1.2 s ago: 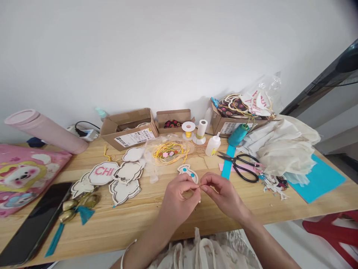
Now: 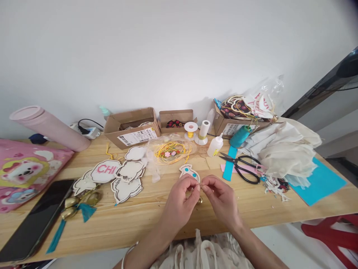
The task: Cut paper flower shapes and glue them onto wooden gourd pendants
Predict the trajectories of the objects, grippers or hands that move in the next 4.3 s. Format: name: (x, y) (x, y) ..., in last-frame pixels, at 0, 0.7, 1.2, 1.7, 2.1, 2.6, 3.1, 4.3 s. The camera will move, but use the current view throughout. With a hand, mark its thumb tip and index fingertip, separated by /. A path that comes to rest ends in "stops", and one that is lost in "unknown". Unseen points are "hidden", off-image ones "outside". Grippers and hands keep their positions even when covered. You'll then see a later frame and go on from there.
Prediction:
left hand: (199, 185)/(199, 193) (157, 176)/(158, 192) (177, 197)/(181, 192) (178, 185)/(183, 189) (180, 181)/(184, 189) (187, 179)/(189, 189) (188, 182)/(191, 186) (188, 176)/(191, 182)
right hand: (202, 184)/(202, 188) (200, 186)/(200, 192) (182, 189)/(182, 197) (183, 184)/(185, 194) (186, 178)/(188, 186) (187, 181)/(185, 184) (194, 181)/(190, 183) (187, 182)/(187, 187)

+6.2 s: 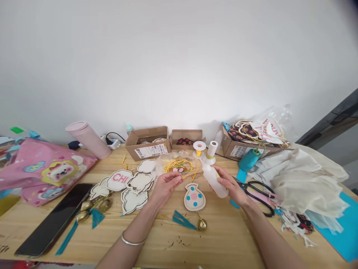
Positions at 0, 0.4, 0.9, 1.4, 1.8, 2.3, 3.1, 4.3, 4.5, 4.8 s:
white glue bottle with yellow label: hidden (221, 176) (202, 179) (208, 174) (220, 171) (224, 172) (214, 173) (211, 174) stops
left hand: (182, 177)/(181, 174) (189, 176)/(189, 178) (195, 182)/(196, 184) (197, 181)/(197, 183) (184, 171)/(184, 182) (190, 174)/(189, 180) (189, 194)/(191, 196) (189, 200)/(194, 202) stops

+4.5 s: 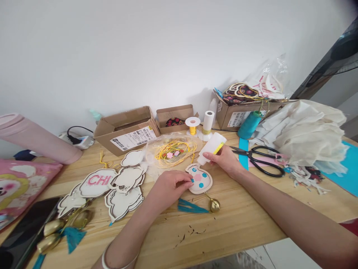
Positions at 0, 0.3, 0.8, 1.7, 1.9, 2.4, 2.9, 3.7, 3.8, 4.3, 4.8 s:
white glue bottle with yellow label: (212, 148) (213, 147) (212, 148) (212, 154) (214, 152) (217, 143) (223, 140) stops
left hand: (192, 183)/(197, 185) (191, 183)/(195, 185) (192, 185)/(196, 186) (192, 185)/(197, 187) (192, 185)/(196, 187) (192, 179)/(195, 180) (195, 168)/(198, 167) (193, 171)/(198, 165) stops
right hand: (202, 152)/(206, 152) (203, 151)/(207, 152) (201, 155)/(204, 151) (201, 166)/(203, 158) (202, 162)/(205, 155) (209, 145)/(210, 144) (218, 137)/(217, 139) stops

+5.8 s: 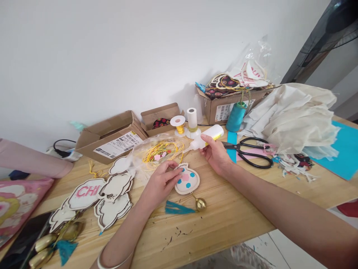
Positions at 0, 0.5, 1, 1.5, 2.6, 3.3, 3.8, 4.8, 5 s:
left hand: (180, 175)/(186, 170) (179, 176)/(185, 172) (179, 176)/(185, 170) (179, 177)/(185, 171) (180, 177)/(184, 172) (180, 177)/(184, 172) (181, 178)/(185, 171) (171, 146)/(174, 148) (170, 145)/(174, 146)

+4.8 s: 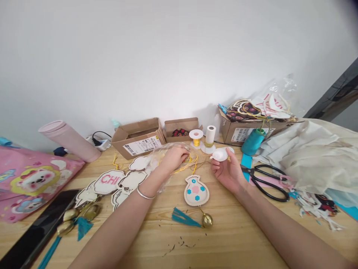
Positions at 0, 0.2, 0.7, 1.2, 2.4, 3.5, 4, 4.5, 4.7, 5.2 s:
white glue bottle with yellow label: (222, 154) (221, 154) (220, 154) (221, 154) (212, 160) (210, 172) (205, 169) (209, 169) (221, 174) (224, 180)
left hand: (187, 155)/(189, 158) (186, 154)/(189, 156) (190, 154)/(192, 156) (190, 152)/(190, 158) (192, 177)/(193, 173) (211, 158)/(212, 154) (206, 160)/(203, 167) (188, 166)/(186, 163) (173, 163)/(173, 160) (171, 163)/(170, 178)
right hand: (224, 147)/(218, 150) (223, 147)/(218, 149) (223, 147)/(218, 149) (223, 148)/(218, 149) (216, 152)/(208, 156) (217, 166)/(201, 176) (218, 166)/(212, 188) (206, 173)/(202, 170) (217, 165)/(214, 173) (219, 170)/(217, 180)

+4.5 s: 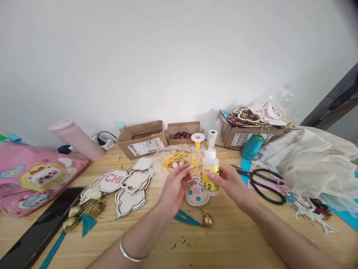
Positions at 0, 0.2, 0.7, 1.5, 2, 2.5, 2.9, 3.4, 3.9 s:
white glue bottle with yellow label: (211, 170) (222, 176) (224, 182) (220, 187) (219, 187) (221, 182) (221, 180) (222, 175) (223, 176)
left hand: (191, 167)/(189, 164) (176, 164)/(176, 161) (175, 164)/(173, 179) (187, 179)/(186, 175) (183, 171)/(183, 177) (180, 168)/(180, 174) (173, 168)/(174, 165) stops
right hand: (208, 174)/(204, 171) (218, 167)/(215, 175) (220, 172)/(218, 181) (215, 184)/(208, 181) (218, 193)/(209, 179) (217, 185)/(209, 175) (218, 181)/(211, 174) (220, 171)/(216, 175) (220, 167)/(213, 173)

